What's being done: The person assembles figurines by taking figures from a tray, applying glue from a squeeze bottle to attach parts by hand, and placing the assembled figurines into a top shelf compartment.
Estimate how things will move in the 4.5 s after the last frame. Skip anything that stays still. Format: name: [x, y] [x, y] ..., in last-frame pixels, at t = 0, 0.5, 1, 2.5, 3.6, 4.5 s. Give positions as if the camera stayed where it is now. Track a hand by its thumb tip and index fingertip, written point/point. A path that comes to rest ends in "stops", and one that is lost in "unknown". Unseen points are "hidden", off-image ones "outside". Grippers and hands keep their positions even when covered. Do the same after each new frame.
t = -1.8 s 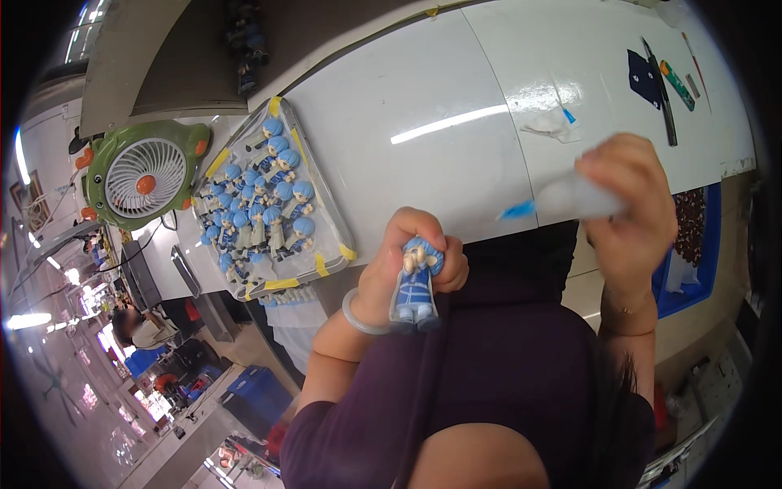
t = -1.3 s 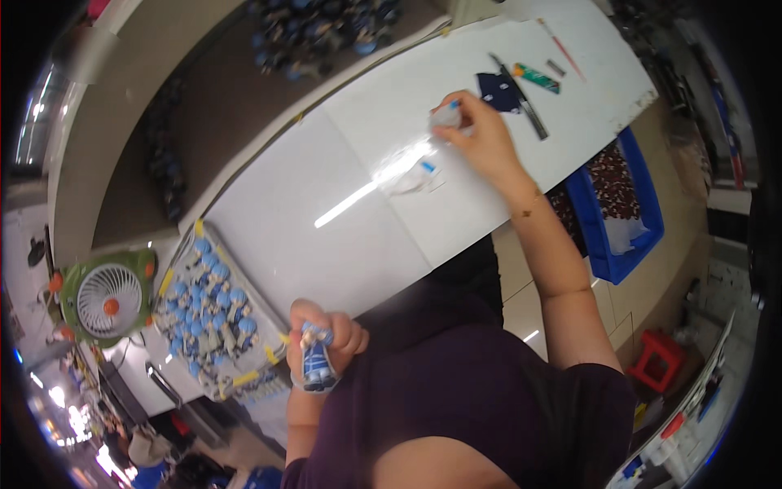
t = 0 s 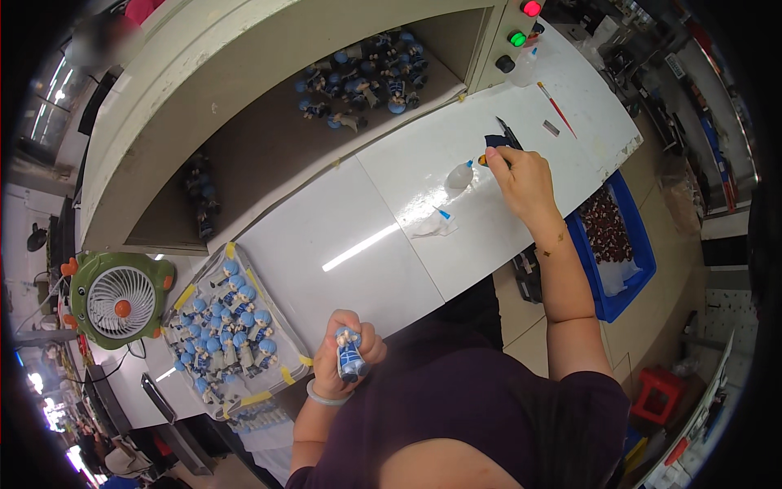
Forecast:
blue-haired figurine: [351, 353] [352, 352] hidden [368, 337] [383, 343] [395, 330]
right hand: [489, 152]/[491, 164] [488, 151]/[494, 169] [492, 150]/[502, 172] [395, 330]/[375, 306] [407, 337]/[386, 312] [406, 316]/[384, 301]

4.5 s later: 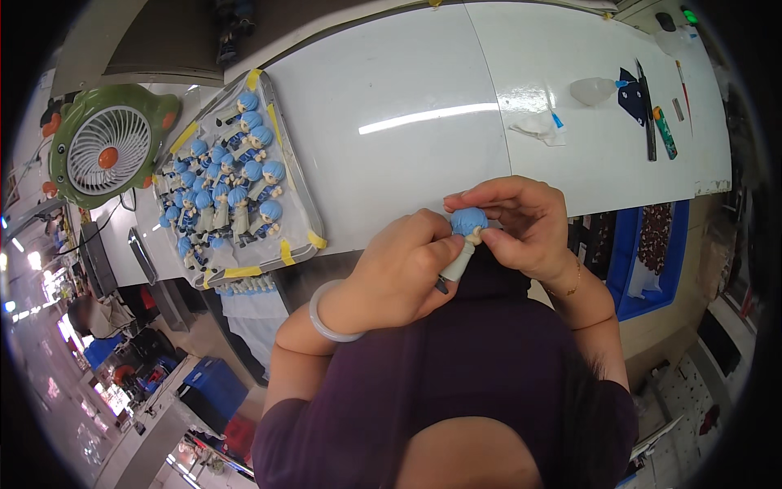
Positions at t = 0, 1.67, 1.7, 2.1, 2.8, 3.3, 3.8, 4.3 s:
blue-haired figurine: [462, 244] [454, 239] [456, 237] [448, 230] [445, 225] [457, 242] [259, 178] hidden
left hand: [450, 272]/[461, 242] [441, 288]/[438, 242] [440, 282]/[436, 239] [416, 251]/[421, 232] [423, 242]/[420, 239] [442, 293]/[418, 254] [236, 201]/[241, 196] [210, 79]/[196, 65]
right hand: [483, 231]/[464, 198] [476, 204]/[456, 207] [477, 205]/[455, 206] [490, 201]/[455, 192] [481, 221]/[463, 191] [484, 233]/[475, 192] [495, 199]/[490, 154] [497, 176]/[490, 154]

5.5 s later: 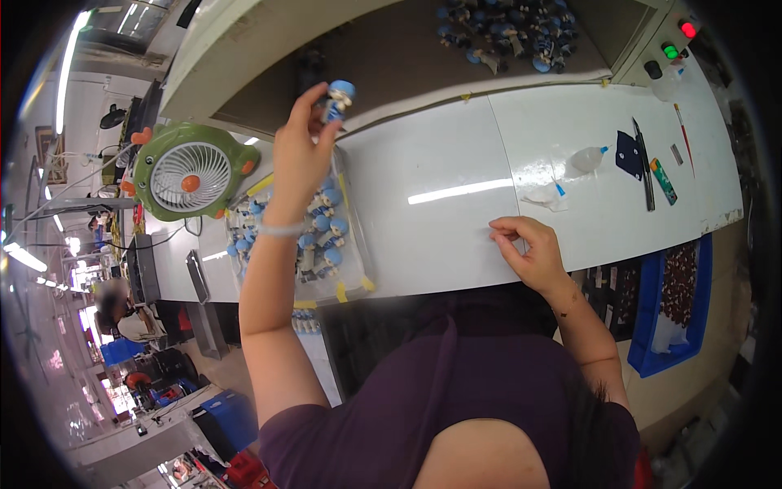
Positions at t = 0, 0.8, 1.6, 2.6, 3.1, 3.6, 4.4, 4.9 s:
blue-haired figurine: [336, 104] [480, 277] [482, 283] [456, 312] [457, 312] [457, 308] [456, 303] [453, 314]
glue squeeze bottle with blue nozzle: [588, 158] [588, 158] [588, 158] [546, 263] [540, 274] [534, 275] [538, 259] [582, 175]
left hand: [336, 129]/[327, 95] [469, 292]/[476, 264] [473, 293]/[482, 250] [436, 311]/[467, 280] [441, 316]/[466, 275] unknown
right hand: [501, 239]/[496, 227] [500, 259]/[480, 254] [552, 236]/[557, 224] [543, 266]/[539, 241] [560, 274]/[540, 259] [548, 282]/[538, 270] [558, 262]/[556, 240] [575, 181]/[583, 163]

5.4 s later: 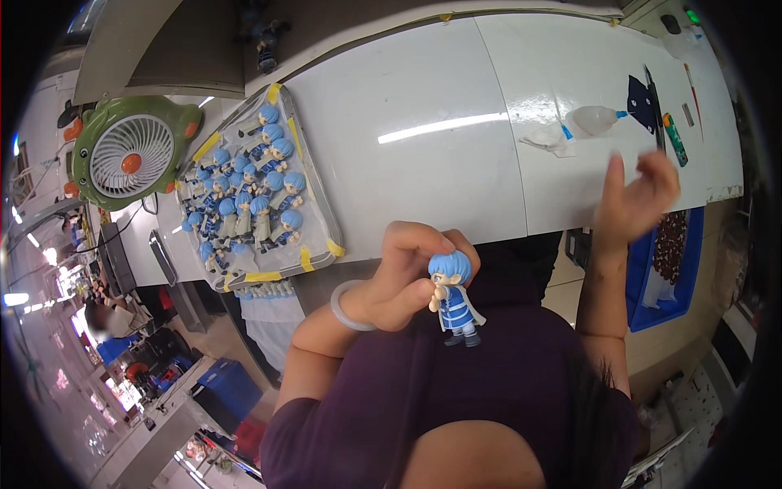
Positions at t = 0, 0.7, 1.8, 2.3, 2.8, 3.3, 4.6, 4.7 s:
blue-haired figurine: [455, 298] [468, 309] [467, 311] [475, 308] [484, 305] [487, 304] [468, 315] [469, 314]
glue squeeze bottle with blue nozzle: [594, 120] [594, 120] [594, 120] [594, 120] [594, 120] [594, 120] [596, 160] [577, 204]
left hand: [432, 300]/[446, 249] [455, 299]/[455, 262] [455, 308]/[466, 270] [455, 305]/[473, 248] [465, 319]/[482, 269] [466, 311]/[476, 260] [448, 315]/[456, 296] [457, 325]/[463, 289]
right hand: [598, 154]/[628, 138] [483, 288]/[457, 272] [484, 292]/[458, 272] [484, 278]/[456, 250] [491, 276]/[461, 243] [495, 271]/[484, 244] [587, 169]/[589, 135] [575, 206]/[576, 171]

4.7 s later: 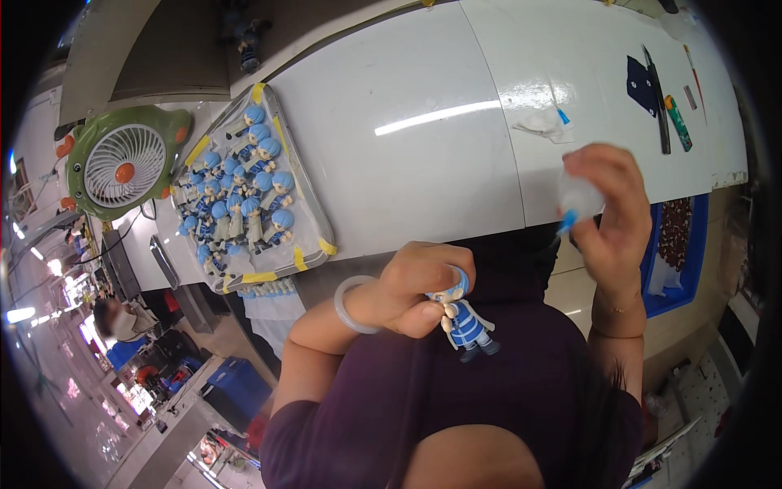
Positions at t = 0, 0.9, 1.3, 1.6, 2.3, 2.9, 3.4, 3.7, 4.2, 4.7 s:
blue-haired figurine: [463, 317] [453, 320] [452, 318] [452, 317] [453, 315] [442, 309] [437, 300] [427, 277] [439, 285] [431, 299]
glue squeeze bottle with blue nozzle: [579, 198] [570, 270] [564, 275] [564, 283] [566, 278] [602, 111] [593, 88] stops
white tissue with blue needle tip: [547, 127] [547, 127] [547, 127] [547, 127] [547, 127] [547, 127] [547, 127] [552, 126] [474, 220] [530, 122]
left hand: [450, 328]/[457, 290] [426, 328]/[449, 273] [424, 336]/[448, 274] [423, 334]/[450, 271] [425, 328]/[449, 272] [421, 294]/[437, 283] [415, 280]/[428, 279] [403, 263]/[422, 238] [440, 254]/[438, 233] [424, 279]/[433, 251]
right hand: [577, 199]/[578, 162] [556, 275]/[564, 279] [552, 273]/[555, 289] [558, 277]/[552, 301] [560, 276]/[558, 296] [587, 130]/[592, 99] [578, 93]/[588, 79] [564, 140]/[575, 125] [487, 265]/[479, 252] [551, 153]/[541, 131]

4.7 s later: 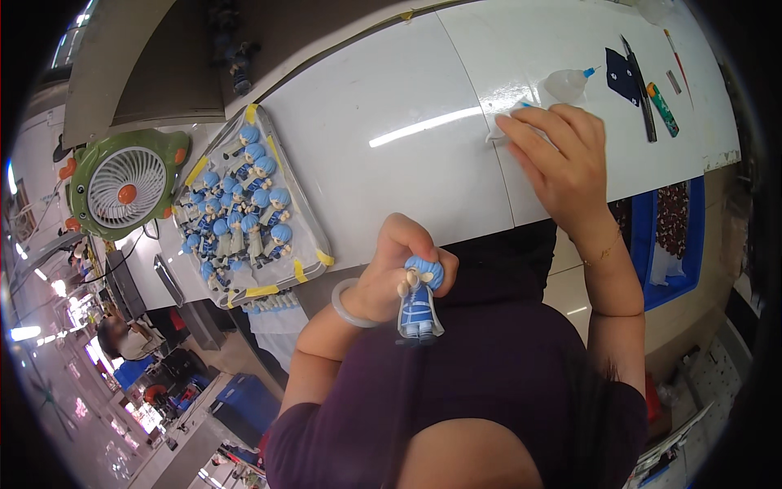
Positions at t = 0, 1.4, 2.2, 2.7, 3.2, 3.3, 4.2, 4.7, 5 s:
blue-haired figurine: [418, 300] [456, 255] [459, 242] [418, 263] [415, 272] [422, 273] [434, 280] stops
glue squeeze bottle with blue nozzle: [566, 84] [566, 84] [566, 84] [566, 84] [556, 137] [530, 193] [536, 227] [536, 235] [534, 234]
left hand: [410, 281]/[417, 254] [433, 241]/[444, 199] [428, 239]/[447, 194] [392, 249]/[425, 216] [393, 260]/[415, 229] [397, 267]/[417, 231] [408, 280]/[413, 234] [412, 279]/[419, 235] [411, 278]/[420, 234]
right hand: [528, 152]/[514, 132] [469, 278]/[445, 269] [482, 245]/[456, 285] [583, 115]/[609, 88] [538, 150]/[538, 116] [525, 200]/[516, 164] [532, 232]/[524, 216] [524, 242]/[525, 229] [523, 242]/[523, 229]

